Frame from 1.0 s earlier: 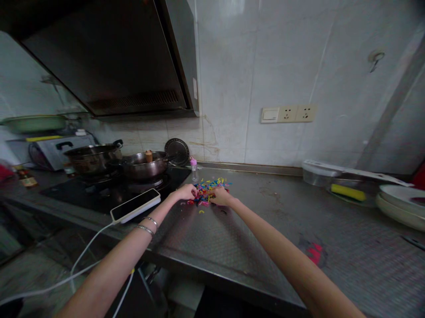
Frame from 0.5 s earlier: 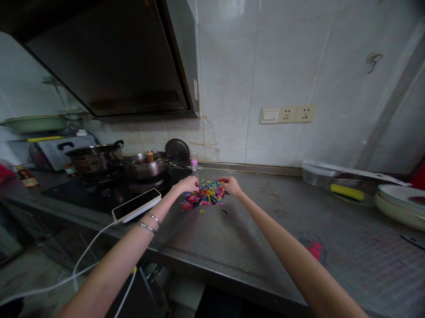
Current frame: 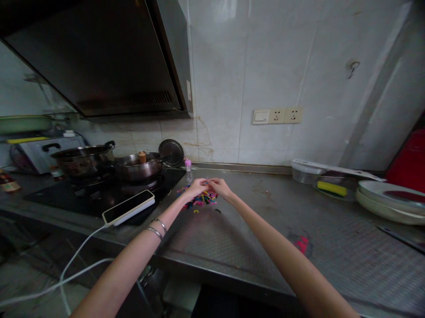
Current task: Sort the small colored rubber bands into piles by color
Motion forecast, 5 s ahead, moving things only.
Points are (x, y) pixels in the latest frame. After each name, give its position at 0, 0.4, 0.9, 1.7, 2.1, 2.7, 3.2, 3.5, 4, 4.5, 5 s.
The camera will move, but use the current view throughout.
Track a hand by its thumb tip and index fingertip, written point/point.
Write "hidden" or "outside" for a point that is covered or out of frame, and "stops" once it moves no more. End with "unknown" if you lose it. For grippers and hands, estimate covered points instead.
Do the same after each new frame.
left hand: (212, 188)/(212, 184) (207, 189)/(208, 187) (208, 189)/(206, 182) (243, 206)/(242, 201) (240, 206)/(241, 200) unknown
right hand: (209, 182)/(205, 183) (214, 180)/(211, 180) (248, 187)/(245, 185) (272, 204)/(272, 204) (272, 204)/(272, 204) (274, 204)/(272, 204) (274, 204)/(271, 204) (264, 203)/(262, 194) (234, 185)/(230, 181) (214, 184)/(214, 183) (209, 182)/(207, 185)

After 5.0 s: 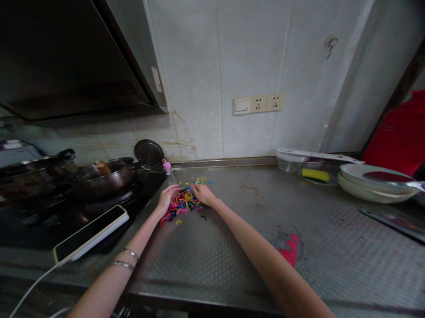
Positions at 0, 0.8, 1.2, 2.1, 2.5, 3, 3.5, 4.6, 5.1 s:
pile of colorful rubber bands: (182, 202) (179, 204) (180, 205) (207, 186) (236, 191) (238, 200) stops
right hand: (192, 187)/(190, 190) (185, 190)/(182, 192) (182, 191)/(179, 194) (208, 175)/(203, 175) (237, 178)/(231, 179) (250, 179)/(246, 184) (245, 188)/(243, 188) (191, 221)/(188, 209) (190, 214)/(189, 215)

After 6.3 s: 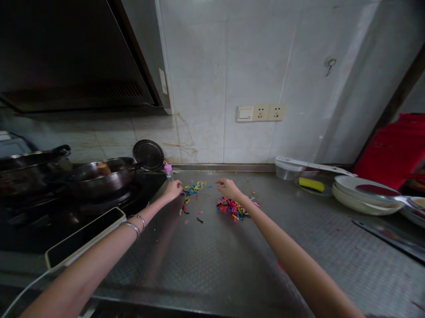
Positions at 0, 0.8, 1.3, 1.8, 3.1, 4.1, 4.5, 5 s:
left hand: (180, 187)/(182, 185) (184, 192)/(185, 190) (186, 184)/(188, 183) (191, 188)/(194, 189) (188, 187)/(191, 186) (192, 186)/(197, 184) (175, 203)/(184, 198) (178, 198)/(183, 196)
right hand: (219, 188)/(215, 184) (192, 191)/(192, 189) (201, 189)/(198, 193) (224, 186)/(219, 182) (221, 187)/(216, 186) (208, 204)/(203, 194) (197, 213)/(193, 205) (199, 210)/(196, 208)

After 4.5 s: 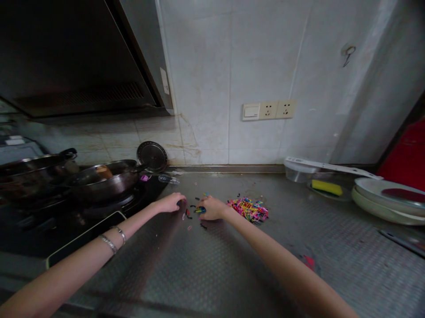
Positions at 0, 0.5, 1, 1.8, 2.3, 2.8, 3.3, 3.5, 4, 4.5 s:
pile of colorful rubber bands: (249, 210) (249, 210) (249, 210) (249, 210) (249, 210) (249, 210) (249, 207) (246, 207) (232, 210) (238, 204)
left hand: (177, 207)/(187, 201) (181, 202)/(187, 200) (200, 200)/(202, 200) (183, 220)/(190, 214) (196, 227)/(199, 225) (208, 203)/(211, 201) (241, 214)/(242, 200) (237, 208)/(239, 204) (202, 185)/(205, 185) (195, 187)/(199, 187)
right hand: (200, 218)/(197, 209) (202, 214)/(200, 213) (224, 195)/(219, 195) (211, 221)/(206, 207) (211, 218)/(209, 219) (230, 195)/(226, 193) (252, 215)/(246, 207) (250, 209)/(244, 203) (230, 208)/(223, 202) (190, 232)/(191, 233)

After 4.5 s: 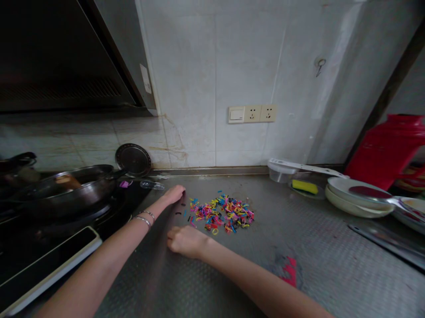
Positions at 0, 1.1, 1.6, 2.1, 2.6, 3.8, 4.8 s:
small clear plastic bottle: (152, 185) (152, 185) (152, 185) (152, 185) (152, 185) (183, 173) (197, 172)
left hand: (181, 192)/(185, 193) (182, 209)/(183, 207) (189, 210)/(191, 210) (186, 203)/(187, 204) (176, 194)/(180, 189) (190, 176)/(189, 175) (133, 188)/(135, 181)
right hand: (173, 245)/(175, 245) (188, 237)/(186, 230) (210, 216)/(207, 218) (213, 242)/(203, 242) (206, 223)/(197, 225) (190, 192)/(193, 175) (196, 186)/(198, 174)

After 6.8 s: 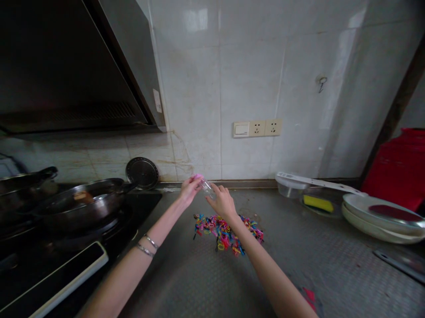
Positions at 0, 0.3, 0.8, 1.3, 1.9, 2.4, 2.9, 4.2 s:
small clear plastic bottle: (208, 189) (209, 188) (210, 187) (210, 191) (211, 191) (212, 195) (218, 197) (215, 196)
pink bottle cap: (198, 178) (200, 177) (209, 178) (210, 182) (213, 181) (214, 184) (219, 188) (214, 185)
left hand: (202, 178)/(201, 177) (205, 179)/(204, 179) (211, 181)/(210, 176) (212, 187)/(212, 179) (208, 187)/(207, 179) (214, 193)/(214, 184) (205, 196)/(204, 190) (202, 201)/(203, 196)
right hand: (208, 197)/(211, 184) (210, 197)/(212, 184) (207, 199)/(210, 188) (206, 203)/(208, 192) (208, 203)/(208, 193) (210, 205)/(209, 197) (211, 202)/(216, 194) (210, 203)/(219, 194)

